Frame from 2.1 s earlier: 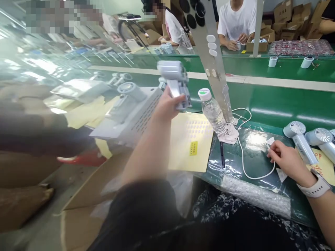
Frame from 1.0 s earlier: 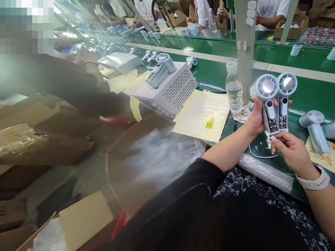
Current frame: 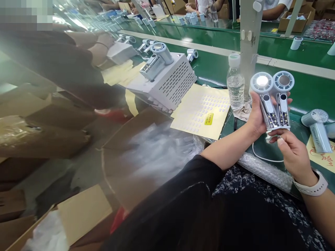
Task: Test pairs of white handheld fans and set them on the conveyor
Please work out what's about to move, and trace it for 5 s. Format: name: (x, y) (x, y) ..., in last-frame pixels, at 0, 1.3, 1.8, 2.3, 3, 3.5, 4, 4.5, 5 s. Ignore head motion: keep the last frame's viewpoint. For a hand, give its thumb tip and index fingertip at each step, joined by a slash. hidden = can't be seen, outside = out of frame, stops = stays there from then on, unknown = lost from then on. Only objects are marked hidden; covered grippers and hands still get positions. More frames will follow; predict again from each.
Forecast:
white handheld fan: (265, 98) (288, 108) (281, 97) (293, 101) (291, 103) (288, 104) (292, 106) stops
white handheld fan: (283, 96) (300, 80) outside (326, 116) (327, 116) (323, 118) stops
white charging cable: (255, 155) (264, 151) stops
left hand: (249, 84)/(272, 105) (284, 103)/(286, 105) (285, 94)/(285, 103) (298, 124)/(292, 110) (299, 123)/(291, 112) (297, 112)/(287, 111) (300, 115)/(290, 115) (299, 117)/(289, 114) (298, 123)/(288, 113)

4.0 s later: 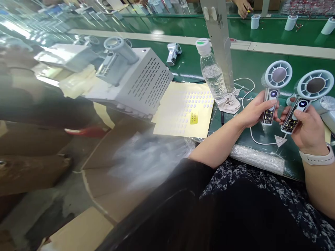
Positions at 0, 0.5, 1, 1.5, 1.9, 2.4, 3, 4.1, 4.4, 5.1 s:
white handheld fan: (274, 90) (274, 90) (273, 89) (271, 90) (269, 89) (266, 88) (284, 91) (281, 100) (281, 101) (279, 102)
white handheld fan: (306, 98) (305, 98) (305, 95) (304, 99) (302, 96) (305, 97) (309, 108) (310, 104) (309, 105) (303, 106)
left hand: (282, 98)/(274, 100) (282, 100)/(273, 99) (282, 107)/(272, 98) (285, 108)/(269, 92) (275, 110)/(267, 93) (277, 101)/(266, 91) (275, 106)/(274, 93) (277, 105)/(274, 95) (277, 102)/(272, 100) (277, 99)/(272, 102)
right hand: (289, 112)/(292, 102) (289, 112)/(291, 103) (287, 113)/(293, 107) (290, 110)/(299, 104) (284, 113)/(297, 102) (292, 106)/(299, 103) (320, 105)/(304, 108) (322, 102)/(306, 102) (308, 104)/(304, 97) (302, 110)/(304, 99)

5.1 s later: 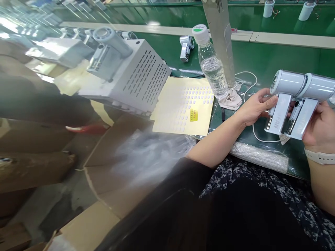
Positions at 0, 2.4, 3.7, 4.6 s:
white handheld fan: (284, 98) (270, 112) (308, 154) (274, 107)
white handheld fan: (310, 102) outside (317, 119) (327, 115)
left hand: (283, 95)/(276, 97) (271, 120)/(262, 71) (298, 162)/(295, 145) (297, 119)/(278, 95)
right hand: (308, 106)/(312, 95) (314, 125)/outside (306, 109)/(324, 109) outside/(299, 101)

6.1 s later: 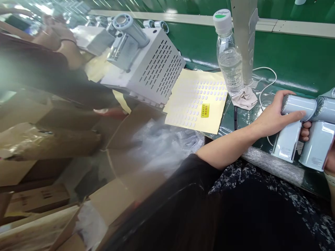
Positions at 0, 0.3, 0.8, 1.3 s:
white handheld fan: (294, 122) (294, 121) (301, 116) (304, 121)
white handheld fan: (323, 129) (323, 128) (329, 131) outside
left hand: (317, 116)/(295, 97) (318, 119)/(297, 96) (321, 132)/(310, 90) (320, 137)/(316, 88)
right hand: outside/(313, 115) outside/(317, 115) outside (309, 142)/outside

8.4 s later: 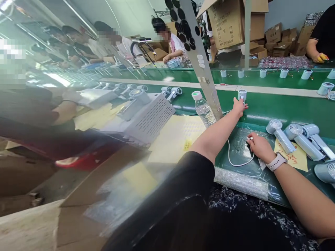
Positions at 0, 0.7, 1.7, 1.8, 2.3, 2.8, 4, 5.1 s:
white handheld fan: (242, 98) (244, 111) (239, 113) (240, 113) (265, 127) (264, 128) (270, 131) (289, 138)
white charging cable: (231, 162) (233, 166) (236, 168) (241, 165) (243, 162) stops
left hand: (246, 93)/(245, 95) (252, 133)/(247, 115) (253, 125)/(246, 117) (252, 124)/(246, 118) (268, 148)/(269, 131) (270, 149)/(270, 133) (269, 157)/(272, 132) (265, 149)/(266, 130)
right hand: (248, 140)/(246, 140) (244, 142)/(252, 147) (254, 140)/(260, 151) (261, 136)/(263, 139) (251, 141)/(264, 122) (256, 140)/(263, 124) unknown

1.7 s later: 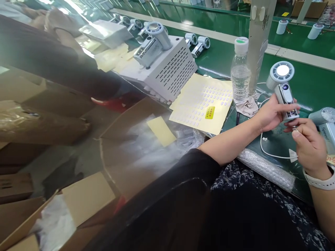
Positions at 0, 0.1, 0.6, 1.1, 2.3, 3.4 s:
white handheld fan: (283, 89) (284, 89) (314, 115) (313, 117) (317, 121) outside
white charging cable: (263, 151) (268, 149) (271, 146) stops
left hand: (301, 109)/(289, 96) (300, 107)/(288, 97) (310, 141)/(312, 120) (316, 145)/(312, 123) (310, 152)/(313, 122) (301, 140)/(308, 119)
right hand: (293, 128)/(293, 140) (300, 125)/(300, 128) (293, 129)/(315, 109) (298, 129)/(311, 110) unknown

